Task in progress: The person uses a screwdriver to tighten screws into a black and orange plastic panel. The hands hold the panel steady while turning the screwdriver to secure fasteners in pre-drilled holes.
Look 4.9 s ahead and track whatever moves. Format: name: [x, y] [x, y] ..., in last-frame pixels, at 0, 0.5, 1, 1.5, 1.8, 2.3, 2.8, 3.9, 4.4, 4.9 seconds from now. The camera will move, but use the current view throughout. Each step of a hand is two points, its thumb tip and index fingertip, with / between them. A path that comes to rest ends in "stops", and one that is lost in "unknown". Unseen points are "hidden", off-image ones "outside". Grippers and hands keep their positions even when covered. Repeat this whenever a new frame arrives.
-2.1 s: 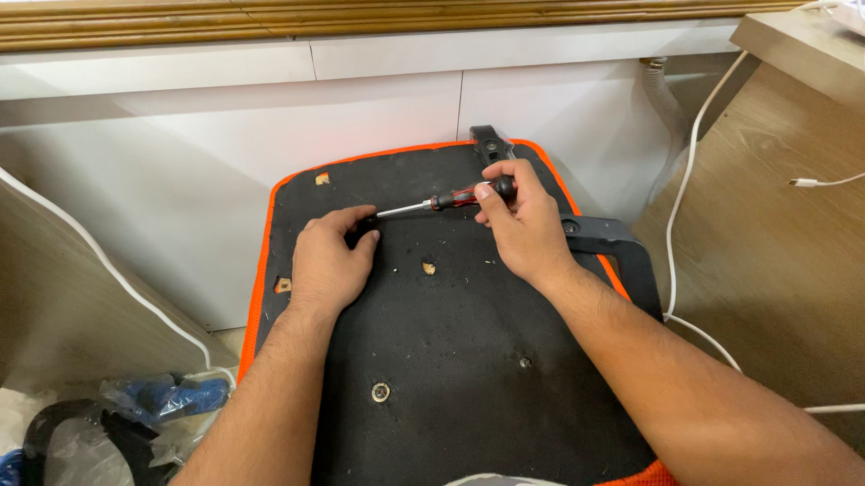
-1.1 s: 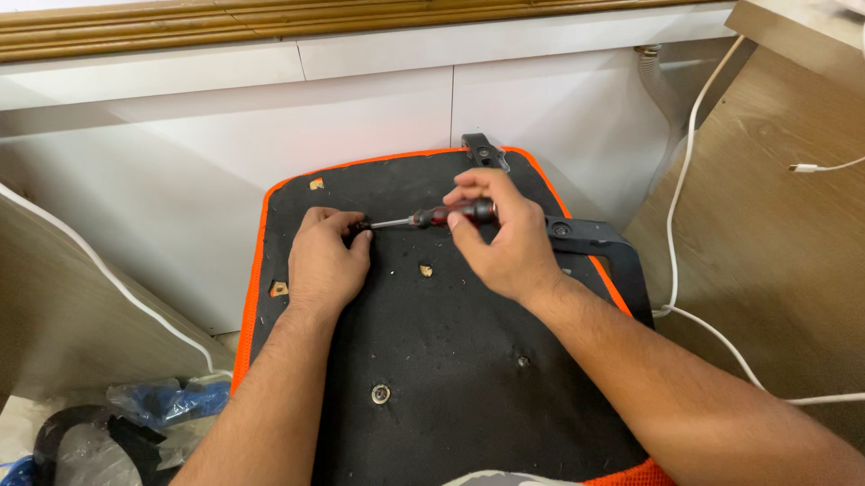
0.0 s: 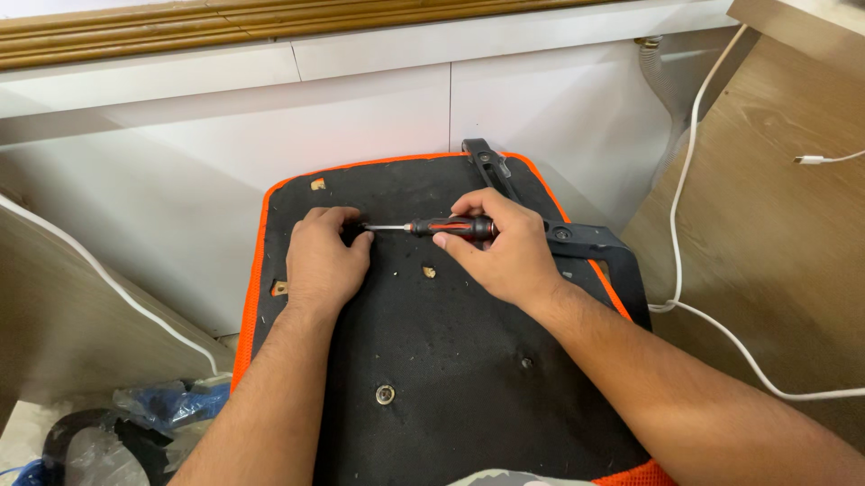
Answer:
black and red screwdriver: [432, 227] [435, 220] [433, 208] [393, 178] [391, 192] [366, 239] [388, 260] [422, 220] [419, 218] [429, 212]
left hand: [367, 238]/[356, 218] [370, 237]/[357, 215] [370, 235]/[356, 215] [375, 212]/[376, 190] [374, 214]/[373, 201] [369, 228]/[364, 225] [361, 235]/[358, 223] [370, 225]/[361, 222] [369, 230]/[360, 225] [372, 233]/[368, 230]
right hand: [440, 240]/[456, 214] [441, 232]/[458, 193] [435, 222]/[453, 169] [390, 193]/[407, 130] [384, 218]/[403, 153] [370, 257]/[376, 195] [354, 267]/[364, 233] [402, 228]/[411, 205] [402, 227]/[412, 202] [423, 216]/[442, 191]

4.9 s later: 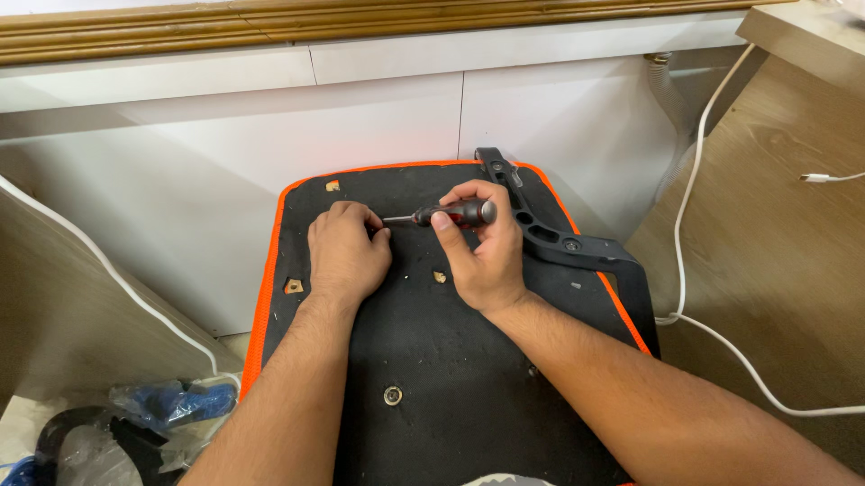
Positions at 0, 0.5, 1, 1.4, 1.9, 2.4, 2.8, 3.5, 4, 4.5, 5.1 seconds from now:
black and red screwdriver: [443, 215] [453, 213] [451, 215] [455, 216] [449, 244] [453, 242] [459, 238] stops
right hand: [437, 218]/[456, 194] [459, 207]/[476, 189] [460, 207]/[477, 191] [467, 202]/[476, 195] [451, 237]/[451, 231] [451, 244]/[467, 237] [483, 211]/[476, 227] [471, 223]/[476, 226] [468, 225]/[481, 219] [460, 231]/[475, 215] [467, 223]/[475, 220]

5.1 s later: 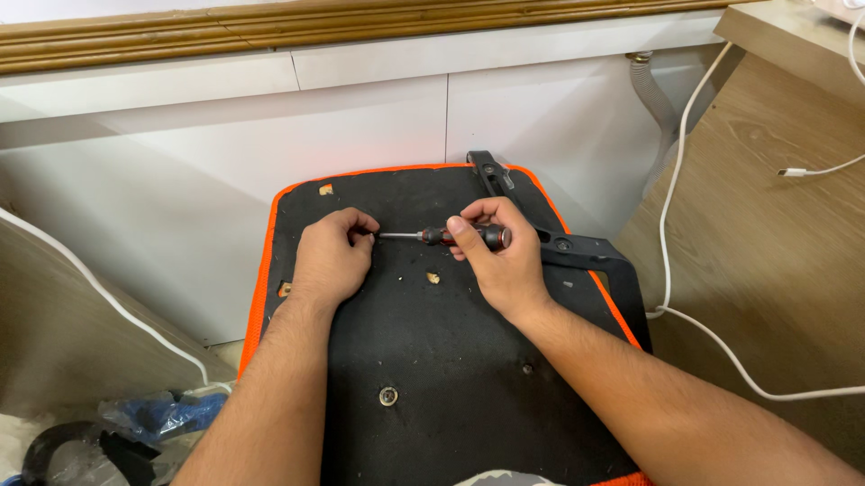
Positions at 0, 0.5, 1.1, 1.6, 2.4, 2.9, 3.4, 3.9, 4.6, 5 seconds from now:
right hand: [455, 223]/[463, 220] [458, 224]/[464, 221] [452, 236]/[475, 199] [454, 237]/[468, 203] [445, 237]/[466, 207] [449, 233]/[467, 203] [450, 235]/[465, 210] [457, 232]/[473, 205] [451, 234]/[465, 213] [449, 234]/[461, 210]

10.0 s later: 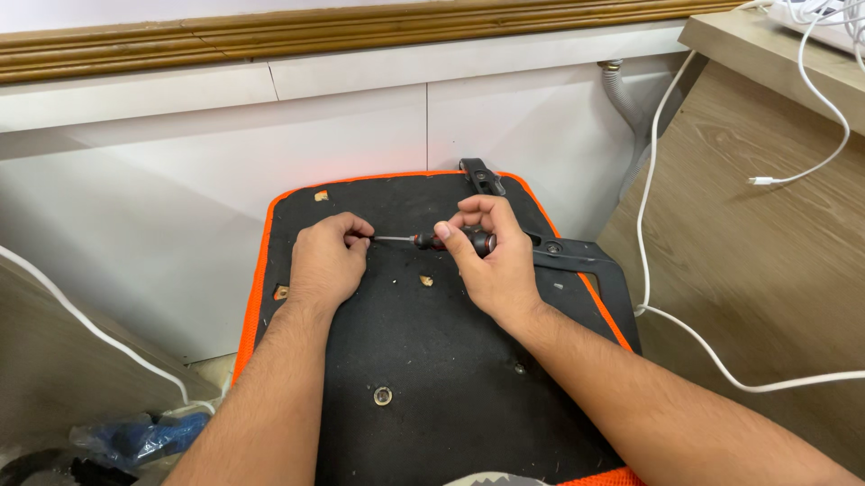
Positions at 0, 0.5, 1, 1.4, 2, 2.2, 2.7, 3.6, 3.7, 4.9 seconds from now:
black and red screwdriver: [435, 240] [435, 241] [432, 240] [437, 237] [439, 235] [447, 219] [447, 235] [418, 274] [429, 252] [487, 207]
small dark screw: [364, 238] [362, 238] [363, 239] [364, 239] [363, 238] [364, 239] [364, 240] [368, 241] [373, 242] [413, 225]
left hand: [363, 242]/[368, 235] [362, 242]/[368, 235] [361, 243]/[370, 234] [362, 242]/[371, 235] [363, 244]/[370, 235] [364, 244]/[369, 235] [365, 244]/[372, 238] [370, 248]/[375, 240] [375, 247]/[378, 239] [412, 228]/[418, 221]
right hand: [443, 231]/[459, 207] [441, 243]/[455, 211] [432, 243]/[449, 215] [437, 239]/[451, 209] [444, 220]/[456, 209] [460, 199]/[472, 196] [467, 223]/[475, 230] [399, 290]/[408, 264] [414, 261]/[426, 240] [503, 187]/[520, 188]

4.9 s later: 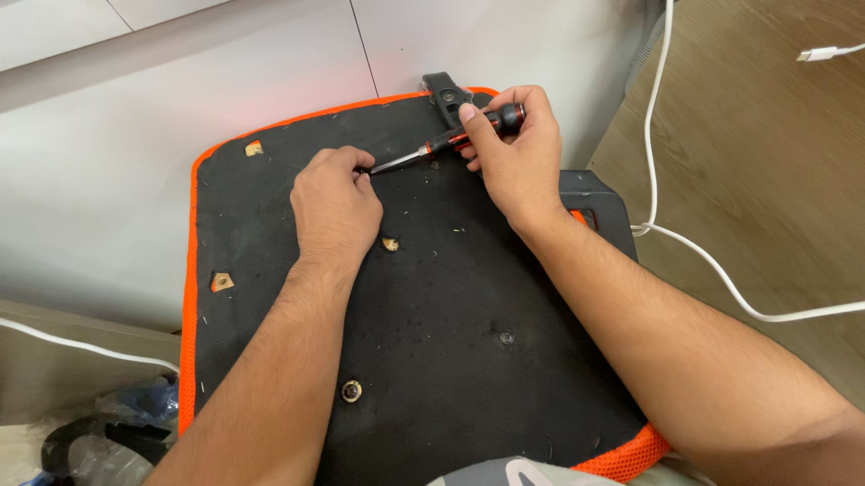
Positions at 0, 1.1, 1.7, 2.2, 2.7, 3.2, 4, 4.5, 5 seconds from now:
black and red screwdriver: [450, 140] outside [399, 170] [401, 177] [411, 170] [409, 163] [419, 157] stops
small dark screw: [364, 171] [342, 164] [327, 165] [321, 168] [325, 172] [331, 178] [348, 189] stops
left hand: [363, 176]/[370, 165] [346, 170]/[347, 157] [331, 169]/[327, 150] [323, 175]/[316, 157] [332, 177]/[321, 163] [340, 180]/[329, 166] [358, 193]/[351, 180] stops
right hand: [467, 110]/[492, 108] [471, 53]/[511, 42] [411, 179]/[423, 167] [415, 186]/[429, 171] [415, 171]/[432, 155] [413, 156]/[434, 144] [427, 131]/[448, 108] [434, 133]/[449, 110] [435, 128]/[450, 109]

